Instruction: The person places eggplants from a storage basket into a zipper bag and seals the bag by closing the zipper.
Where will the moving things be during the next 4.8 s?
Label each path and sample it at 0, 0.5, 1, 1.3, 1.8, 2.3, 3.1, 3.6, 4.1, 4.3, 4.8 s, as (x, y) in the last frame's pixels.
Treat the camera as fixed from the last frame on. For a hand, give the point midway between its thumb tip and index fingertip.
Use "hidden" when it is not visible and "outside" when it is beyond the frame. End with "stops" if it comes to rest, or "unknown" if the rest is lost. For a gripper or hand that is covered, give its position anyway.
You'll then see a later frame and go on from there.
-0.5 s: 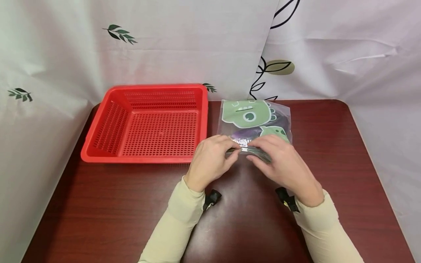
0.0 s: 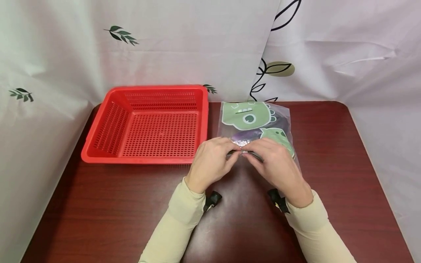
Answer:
right hand: (240, 154) (244, 154) (248, 154) (251, 153) (255, 153) (260, 151) (269, 151) (273, 151) (277, 150) (279, 150) (284, 149)

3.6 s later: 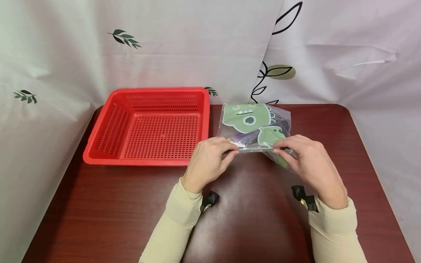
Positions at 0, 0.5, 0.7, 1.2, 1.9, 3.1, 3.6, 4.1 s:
right hand: (273, 153) (278, 152) (280, 152) (285, 151) (289, 150) (299, 149) (303, 149) unknown

